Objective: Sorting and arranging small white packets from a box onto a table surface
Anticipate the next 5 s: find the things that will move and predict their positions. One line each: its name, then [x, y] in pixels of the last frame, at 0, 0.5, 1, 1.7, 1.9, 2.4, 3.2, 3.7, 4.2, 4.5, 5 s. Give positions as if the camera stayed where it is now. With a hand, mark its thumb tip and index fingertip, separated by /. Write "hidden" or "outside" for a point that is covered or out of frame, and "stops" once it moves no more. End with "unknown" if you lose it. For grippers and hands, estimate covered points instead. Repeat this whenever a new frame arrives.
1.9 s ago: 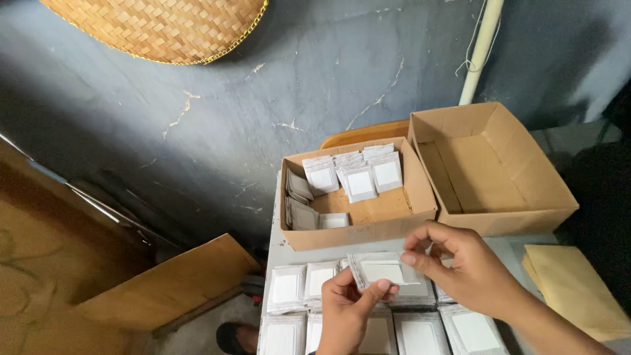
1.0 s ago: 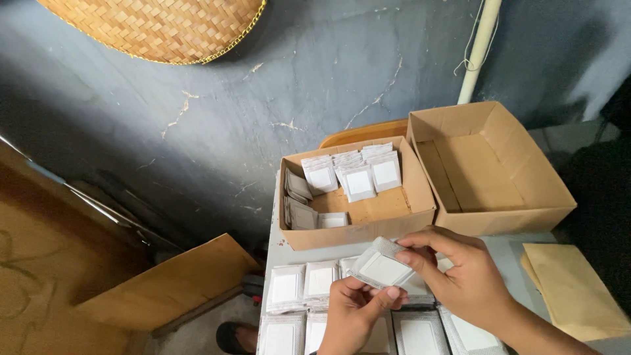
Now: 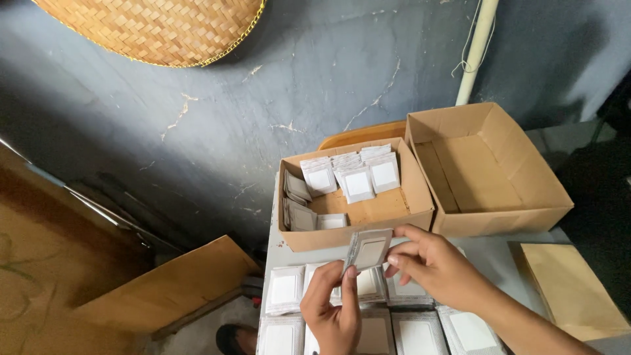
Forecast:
small white packet: [369, 250] [366, 259] [366, 257] [376, 250] [378, 250] [376, 249] [376, 254] [396, 265] [396, 271] stops
left hand: [350, 271]/[355, 273] [347, 273]/[345, 261] [365, 274]/[367, 265] [370, 276]/[366, 263] [363, 274]/[362, 271] [363, 274]/[366, 277] [374, 277]/[380, 280] [388, 290]/[383, 284] [388, 289]/[383, 298] [388, 290]/[387, 284] [381, 285]/[380, 280]
right hand: [391, 258]/[387, 239] [387, 256]/[383, 264] [387, 269]/[378, 264] [385, 268]/[387, 278] [383, 271]/[385, 278] [386, 276]/[374, 272] [392, 273]/[394, 278] [409, 267]/[404, 264] [402, 275]/[393, 264] [404, 272]/[396, 265] [398, 275]/[409, 282]

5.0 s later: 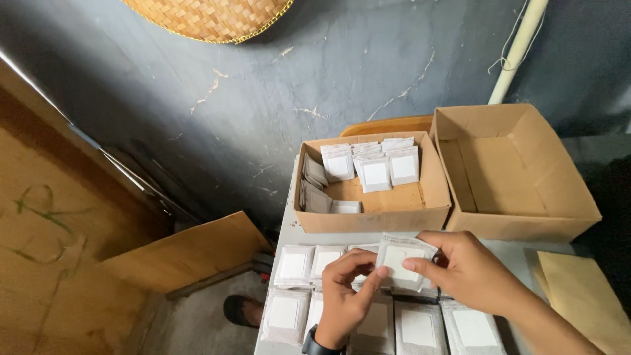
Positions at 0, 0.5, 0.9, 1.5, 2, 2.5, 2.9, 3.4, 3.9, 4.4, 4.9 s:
small white packet: [404, 261] [389, 259] [390, 260] [395, 269] [390, 257] [388, 263] [389, 262] [390, 256] [385, 255] [384, 258] [379, 262]
left hand: [387, 268]/[386, 264] [372, 260]/[372, 254] [371, 261]/[365, 251] [375, 261]/[374, 267] [362, 257]/[365, 257] [360, 254]/[366, 257] [344, 251]/[359, 261] [367, 259]/[367, 256] [365, 260]/[363, 253] [358, 254]/[359, 249] [353, 254]/[354, 254]
right hand: [405, 263]/[414, 270] [389, 269]/[381, 258] [393, 267]/[384, 258] [397, 273]/[402, 277] [394, 264]/[386, 259] [390, 273]/[387, 274] [394, 272]/[387, 270] [396, 261]/[389, 263] [391, 262]/[387, 264] [384, 275]/[386, 289] [386, 264]/[391, 289]

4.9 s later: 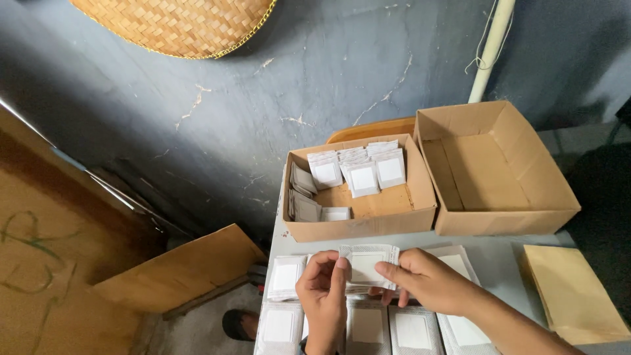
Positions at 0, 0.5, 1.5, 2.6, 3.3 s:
small white packet: [369, 266] [373, 251] [359, 273] [367, 254] [291, 322]
left hand: [342, 260]/[343, 260] [353, 265]/[350, 260] [337, 259]/[338, 255] [328, 260]/[319, 256] [272, 342]/[265, 326]
right hand: [376, 268]/[383, 292] [383, 248]/[366, 256] [363, 297]/[360, 303] [375, 262]/[363, 262] [304, 327]/[298, 318]

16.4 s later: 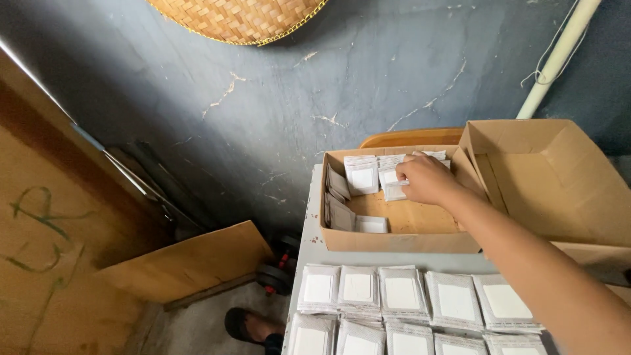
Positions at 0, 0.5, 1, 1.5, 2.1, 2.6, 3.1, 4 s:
small white packet: [396, 186] [414, 207] [440, 332] [448, 320] [441, 319] [451, 316] [449, 314] [453, 311]
right hand: [411, 184]/[405, 185] [425, 206]/[448, 202] [455, 332]/[489, 334] [458, 333]/[463, 310] [446, 341]/[435, 315] [451, 339]/[439, 322] [444, 341]/[438, 322] [455, 341]/[444, 348]

